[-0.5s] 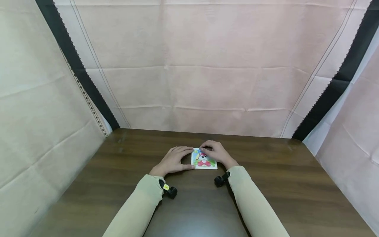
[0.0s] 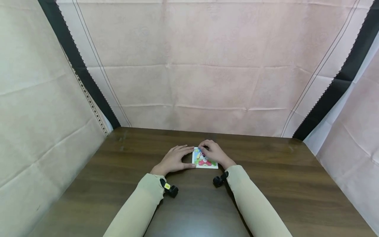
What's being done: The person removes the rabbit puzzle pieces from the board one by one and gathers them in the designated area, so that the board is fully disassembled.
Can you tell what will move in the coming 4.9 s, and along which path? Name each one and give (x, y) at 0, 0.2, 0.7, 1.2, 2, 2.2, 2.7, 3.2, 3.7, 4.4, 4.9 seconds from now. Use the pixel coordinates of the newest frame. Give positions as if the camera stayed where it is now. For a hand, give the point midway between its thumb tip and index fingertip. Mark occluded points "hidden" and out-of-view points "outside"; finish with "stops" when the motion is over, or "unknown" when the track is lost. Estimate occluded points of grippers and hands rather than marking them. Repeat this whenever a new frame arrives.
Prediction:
green and blue corner puzzle piece: (198, 151) (198, 151) (198, 150) (198, 151) (199, 150) (201, 149) (221, 150) (226, 152) (224, 153) stops
right hand: (198, 147) (197, 148) (196, 149) (196, 149) (198, 149) (198, 147) (219, 147) (224, 150) stops

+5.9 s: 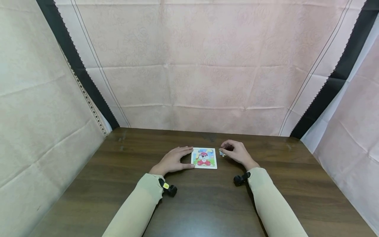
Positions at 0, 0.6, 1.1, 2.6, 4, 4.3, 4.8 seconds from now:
blue and red puzzle piece: (204, 151) (204, 151) (204, 151) (203, 150) (205, 149) (207, 146) (229, 147)
right hand: (219, 148) (201, 150) (201, 152) (201, 150) (202, 150) (205, 148) (227, 148)

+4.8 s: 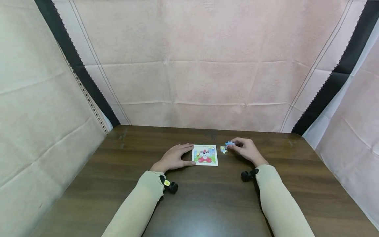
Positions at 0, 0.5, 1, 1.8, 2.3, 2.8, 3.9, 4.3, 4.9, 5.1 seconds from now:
right hand: (228, 145) (233, 147) (233, 147) (232, 149) (231, 148) (233, 146) (231, 147) (221, 145) (209, 147) (209, 149)

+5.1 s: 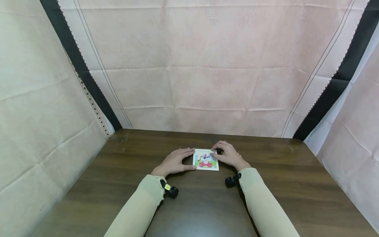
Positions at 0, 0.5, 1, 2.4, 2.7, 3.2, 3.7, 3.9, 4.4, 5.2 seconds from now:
yellow and blue corner puzzle piece: (212, 153) (213, 152) (213, 153) (213, 152) (213, 151) (213, 151) (219, 151) (225, 152) (242, 151) (245, 154)
right hand: (210, 153) (210, 153) (210, 153) (210, 152) (210, 151) (210, 150) (216, 150) (223, 151) (238, 150) (242, 152)

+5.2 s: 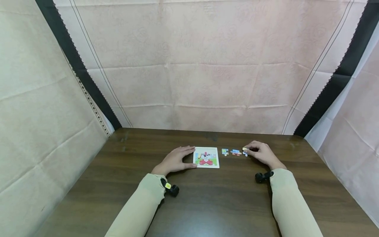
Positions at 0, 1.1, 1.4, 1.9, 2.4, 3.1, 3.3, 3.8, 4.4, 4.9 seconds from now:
right hand: (243, 149) (243, 150) (242, 150) (243, 147) (232, 145) (197, 153) stops

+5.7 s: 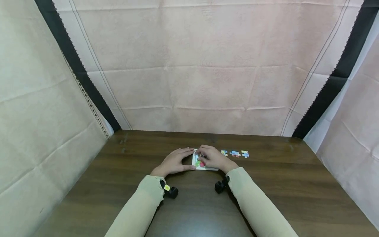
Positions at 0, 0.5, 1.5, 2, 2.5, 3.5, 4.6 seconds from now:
light blue and green edge puzzle piece: (198, 157) (199, 156) (201, 155) (201, 153) (200, 153) (202, 148) (225, 162)
right hand: (195, 157) (196, 156) (199, 156) (199, 155) (197, 155) (203, 147) (222, 161)

